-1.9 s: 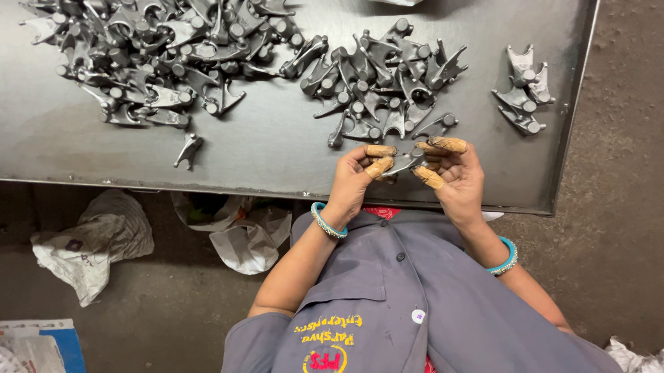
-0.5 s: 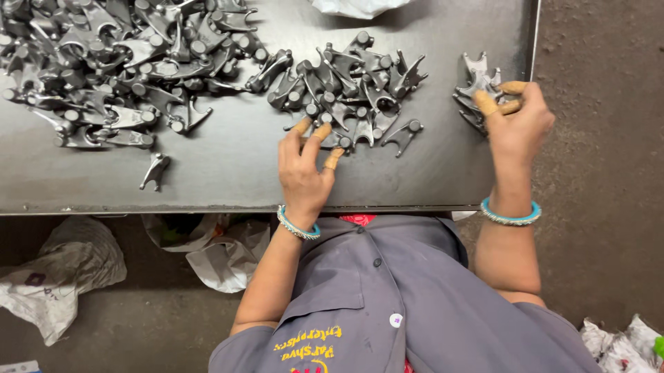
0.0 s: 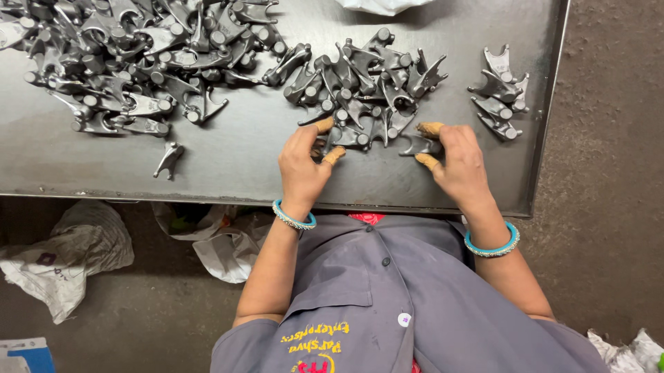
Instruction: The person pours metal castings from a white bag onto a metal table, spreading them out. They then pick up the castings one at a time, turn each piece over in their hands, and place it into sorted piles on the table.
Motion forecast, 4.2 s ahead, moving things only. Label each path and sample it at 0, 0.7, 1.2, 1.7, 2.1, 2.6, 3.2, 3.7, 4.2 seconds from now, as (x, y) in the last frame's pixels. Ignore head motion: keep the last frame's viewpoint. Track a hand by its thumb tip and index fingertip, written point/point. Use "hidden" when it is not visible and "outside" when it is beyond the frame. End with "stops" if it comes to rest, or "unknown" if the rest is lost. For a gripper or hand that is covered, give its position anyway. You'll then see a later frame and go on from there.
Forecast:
forked metal casting: (421, 147) (431, 151) (401, 175) (396, 130) hidden hidden hidden hidden hidden
forked metal casting: (380, 127) (380, 127) (380, 127) (391, 141) (399, 152) (411, 157) (401, 174) hidden hidden
forked metal casting: (349, 138) (368, 166) stops
forked metal casting: hidden hidden hidden hidden (384, 127) (384, 127) (384, 127) (385, 128) (415, 143)
left hand: (343, 151)/(328, 127) (387, 169)/(382, 150) (399, 166)/(392, 164) (416, 125)/(417, 106) (505, 268)/(559, 269) (504, 260)/(541, 240) (386, 165)/(387, 158) (369, 79)/(367, 49) (371, 171)/(359, 137)
right hand: (417, 156)/(425, 129) (439, 158)/(435, 141) (414, 174)/(414, 152) (395, 156)/(402, 132) (402, 168)/(415, 159) (426, 166)/(432, 149) (419, 169)/(411, 159) (391, 142)/(393, 131) (405, 154)/(421, 134)

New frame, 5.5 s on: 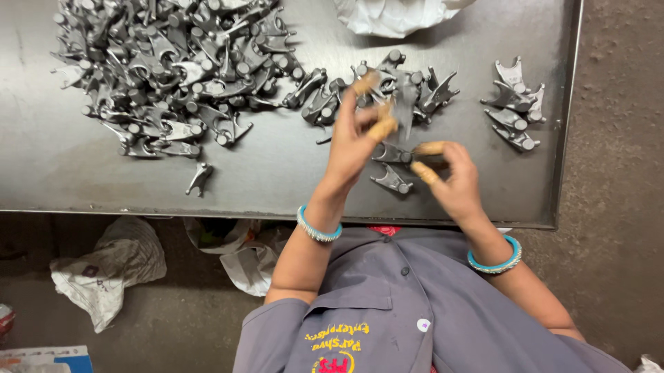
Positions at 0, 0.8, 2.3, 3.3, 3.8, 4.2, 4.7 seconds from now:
white woven bag: (399, 16) (399, 16) (399, 16) (399, 16) (399, 16) outside outside
forked metal casting: (392, 181) (392, 181) (391, 182) (408, 119) hidden hidden hidden
forked metal casting: (393, 154) (404, 167) (392, 107) hidden hidden hidden hidden
left hand: (395, 122)/(378, 76) (385, 165)/(388, 148) (387, 111)/(384, 97) (396, 112)/(392, 105) (357, 4)/(335, 28) outside outside/(340, 1)
right hand: (416, 166)/(422, 151) (416, 180)/(428, 157) (389, 197)/(401, 177) (430, 155)/(432, 137) (442, 10)/(454, 26) outside outside/(465, 2)

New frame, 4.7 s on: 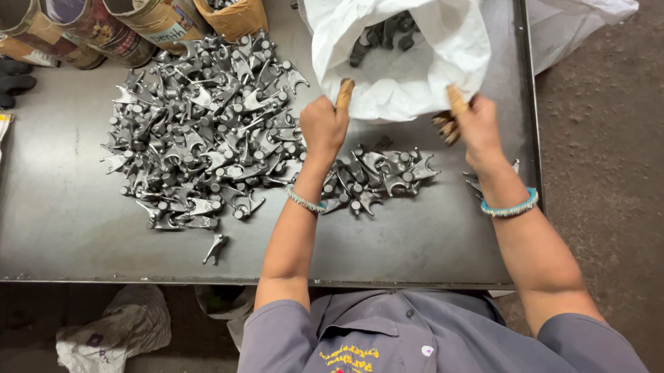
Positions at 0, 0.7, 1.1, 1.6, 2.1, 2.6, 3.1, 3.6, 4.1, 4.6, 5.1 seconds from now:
white woven bag: (398, 54) (383, 140) stops
forked metal casting: hidden (417, 202) (413, 250) (412, 251) (412, 252) (412, 249) (390, 243) (186, 244) outside hidden hidden
forked metal casting: hidden hidden (417, 239) (423, 232) (423, 232) (423, 232) (423, 232) (423, 232) (423, 232) (423, 232) (430, 229)
left hand: (354, 81)/(338, 108) (357, 226)/(341, 165) (357, 245)/(353, 194) (372, 261)/(370, 215) (373, 249)/(351, 208) (384, 237)/(366, 212) (375, 252)/(372, 239) (196, 226)/(191, 227) (9, 121)/outside (266, 215)/(251, 207) (374, 240)/(367, 225)
right hand: (445, 89)/(440, 105) (405, 214)/(415, 199) (424, 262)/(426, 251) (427, 266)/(425, 249) (416, 268)/(420, 254) (415, 261)/(431, 245) (396, 250)/(402, 223) (391, 238)/(389, 209) (407, 222)/(405, 196) (427, 235)/(436, 206) (433, 242)/(445, 220)

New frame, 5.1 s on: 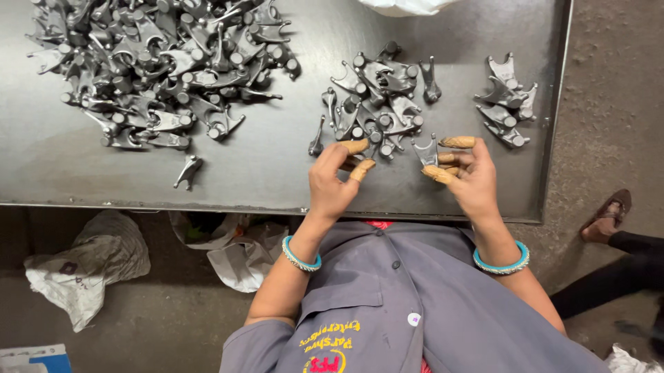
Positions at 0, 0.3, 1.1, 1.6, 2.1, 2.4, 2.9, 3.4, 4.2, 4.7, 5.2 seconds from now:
forked metal casting: (427, 155) (421, 165) (413, 168) (432, 121) hidden hidden hidden hidden hidden hidden hidden
forked metal casting: (405, 109) (405, 109) (405, 109) (405, 109) (416, 145) (425, 177) (430, 165) (432, 164) hidden hidden hidden
forked metal casting: hidden hidden hidden hidden hidden (398, 135) (398, 135) (398, 135) (397, 149) (406, 164) (406, 170)
forked metal casting: hidden hidden hidden hidden (367, 151) (369, 152) (369, 153) (380, 148) (376, 152) stops
left hand: (369, 163)/(362, 145) (389, 164)/(390, 137) (393, 175)/(393, 164) (385, 178)/(372, 160) (376, 173)/(361, 142) (378, 174)/(364, 140) (379, 174)/(368, 147) (397, 184)/(391, 164) (368, 180)/(363, 158) (377, 177)/(369, 156) (390, 181)/(383, 169)
right hand: (429, 169)/(445, 146) (438, 171)/(438, 159) (436, 165)/(414, 164) (442, 133)/(441, 122) (415, 154)/(422, 138) (443, 155)/(453, 143) (434, 177)/(440, 166) (452, 155)/(440, 159) (389, 172)/(403, 146) (418, 178)/(425, 171) (427, 159)/(420, 162)

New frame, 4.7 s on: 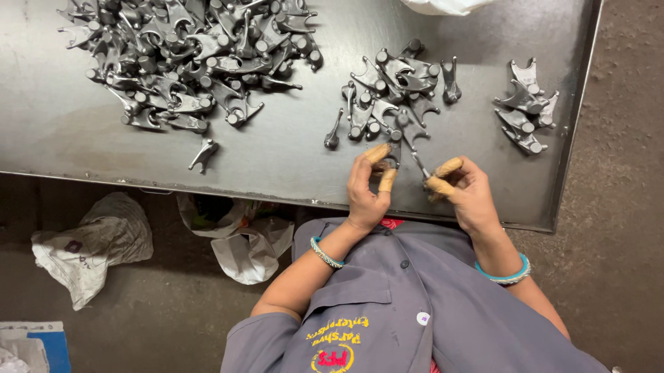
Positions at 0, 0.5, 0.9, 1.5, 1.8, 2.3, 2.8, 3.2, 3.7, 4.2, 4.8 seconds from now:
forked metal casting: (420, 165) (420, 170) (420, 176) (431, 140) hidden hidden hidden hidden hidden hidden hidden
forked metal casting: (393, 149) (393, 149) (393, 149) (393, 149) (393, 149) (398, 163) (402, 176) (407, 179) (413, 174) (416, 166) (419, 156)
left hand: (389, 174)/(384, 153) (403, 179)/(397, 167) (402, 176)/(399, 170) (396, 147)/(392, 143) (393, 146)/(391, 141) (393, 147)/(390, 133) (397, 145)/(395, 136) (408, 146)/(394, 132) (391, 145)/(352, 92) (407, 143)/(371, 96) (404, 180)/(395, 148)
right hand: (431, 178)/(438, 173) (441, 160)/(434, 163) (438, 169)/(435, 156) (424, 137)/(417, 119) (419, 109)/(414, 74) (391, 134)/(382, 94) (404, 150)/(393, 112) (417, 164)/(409, 126) (414, 162)/(414, 133) (427, 150)/(438, 132) (446, 155)/(446, 130)

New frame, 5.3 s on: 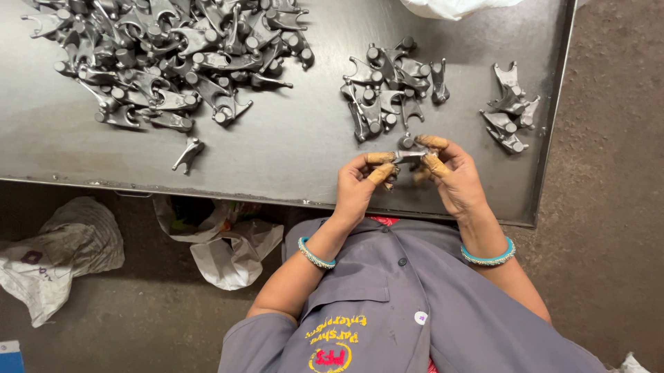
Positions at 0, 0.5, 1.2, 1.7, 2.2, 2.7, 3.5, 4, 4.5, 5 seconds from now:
forked metal casting: (410, 156) (397, 176) hidden hidden hidden hidden hidden hidden hidden hidden
forked metal casting: (409, 141) (409, 141) (417, 141) (423, 156) hidden hidden hidden hidden hidden hidden
forked metal casting: (391, 102) (391, 102) (391, 102) (391, 102) (389, 108) (408, 150) (401, 183) (267, 167) outside hidden
forked metal casting: (372, 114) (372, 114) (372, 114) (372, 114) (372, 114) (372, 114) (372, 114) (372, 114) (400, 134) (408, 146)
forked metal casting: (358, 120) (358, 120) (358, 120) (358, 120) (357, 120) (369, 156) (376, 162) (382, 167) stops
left hand: (389, 168)/(391, 158) (375, 165)/(379, 159) (381, 174)/(378, 168) (373, 173)/(374, 158) (379, 151)/(353, 78) (383, 180)/(373, 130) (395, 175)/(394, 169) (269, 152)/(261, 157) outside (329, 135)/(320, 120)
right hand: (428, 156)/(423, 141) (419, 177)/(416, 172) (406, 152)/(422, 134) (429, 144)/(418, 136) (387, 132)/(391, 101) (407, 164)/(420, 156) (415, 186)/(415, 174) (421, 164)/(413, 137) (412, 159)/(413, 137) (415, 166)/(422, 154)

